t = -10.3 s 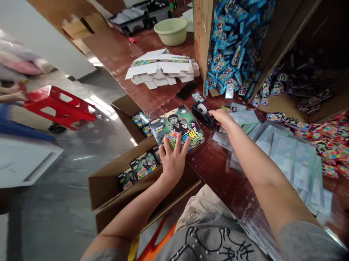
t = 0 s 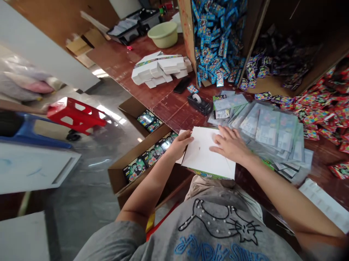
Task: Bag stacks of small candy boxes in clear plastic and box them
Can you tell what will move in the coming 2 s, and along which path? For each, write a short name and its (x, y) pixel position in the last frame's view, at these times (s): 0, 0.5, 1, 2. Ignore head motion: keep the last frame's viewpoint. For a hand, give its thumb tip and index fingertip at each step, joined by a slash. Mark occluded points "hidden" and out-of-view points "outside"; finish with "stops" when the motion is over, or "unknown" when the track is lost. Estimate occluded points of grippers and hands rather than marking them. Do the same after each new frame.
white display box with printed sides and lid: (209, 154) (201, 156) (201, 153) (173, 140)
left hand: (193, 139)/(190, 133) (195, 168)/(193, 171) (192, 165)/(192, 167) (171, 160)/(161, 152)
right hand: (212, 148)/(216, 143) (203, 147)/(206, 140) (209, 142)/(209, 135) (203, 136)/(212, 114)

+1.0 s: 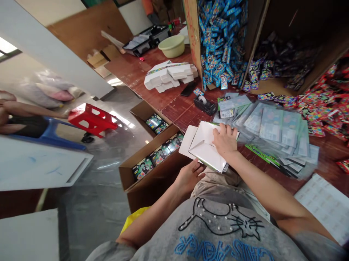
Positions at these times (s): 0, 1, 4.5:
white display box with printed sides and lid: (207, 146) (185, 126) (180, 99)
left hand: (198, 159)/(198, 161) (181, 147)/(172, 142) (348, 126)/(347, 116)
right hand: (215, 138)/(215, 132) (209, 128)/(217, 109) outside

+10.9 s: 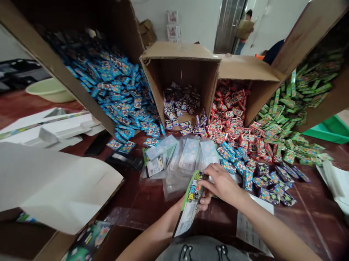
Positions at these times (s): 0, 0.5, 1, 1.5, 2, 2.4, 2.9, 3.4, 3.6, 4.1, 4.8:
clear plastic bag with green printed card: (189, 203) (217, 202) (214, 196) (220, 199) (218, 212) (218, 212) (211, 217) (183, 226) (182, 224) (182, 219) (187, 219)
small blue candy box: hidden hidden (248, 177) (248, 177) (248, 177) (248, 177) (248, 177) (207, 212) (208, 215) (210, 219) (210, 222)
small purple candy box: hidden hidden (271, 195) (271, 195) (271, 193) (274, 215) (252, 220) (222, 223) (218, 219) (219, 224) (219, 225)
left hand: (204, 188)/(205, 193) (217, 198)/(213, 192) (206, 195)/(201, 194) (207, 194)/(202, 199) (222, 195)/(212, 172) (244, 187)/(259, 183) (203, 211)/(217, 209) (179, 249)/(188, 215) (185, 246)/(186, 208) (194, 207)/(192, 204) (193, 235)/(196, 202)
right hand: (198, 183)/(202, 178) (219, 196)/(220, 192) (215, 190)/(212, 191) (216, 193)/(212, 193) (266, 194)/(284, 192) (269, 231)/(272, 200) (257, 233)/(243, 206) (218, 235)/(209, 197) (210, 225)/(204, 197) (214, 232)/(206, 204) (210, 236)/(206, 211)

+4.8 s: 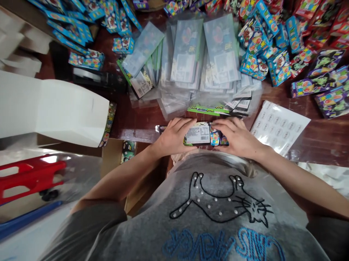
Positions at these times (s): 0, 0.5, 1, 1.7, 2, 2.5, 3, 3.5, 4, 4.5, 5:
clear plastic bag with green printed card: (187, 134) (192, 132) (201, 133) (202, 127) (202, 127) (202, 127) (202, 127) (212, 125) (202, 132) (201, 130) (205, 131)
small red candy box: hidden hidden hidden hidden outside (232, 123) (245, 136) (240, 130) (231, 132) (225, 132) hidden
small green candy box: hidden hidden hidden outside outside (243, 135) (277, 140) (255, 132) (242, 135) (235, 132) (240, 124)
left hand: (197, 145)/(198, 120) (200, 145)/(204, 122) (201, 142)/(209, 120) outside outside (230, 123)/(228, 113) (248, 134)/(266, 135) (212, 144)/(220, 120) (204, 144)/(212, 120) (204, 142)/(214, 120) (208, 142)/(215, 118)
right hand: (213, 146)/(209, 127) (227, 141)/(219, 122) (223, 146)/(219, 124) outside outside (245, 148)/(246, 119) (264, 151)/(284, 118) (252, 143)/(252, 111) (231, 143)/(230, 117) (234, 146)/(233, 116) (239, 134)/(243, 105)

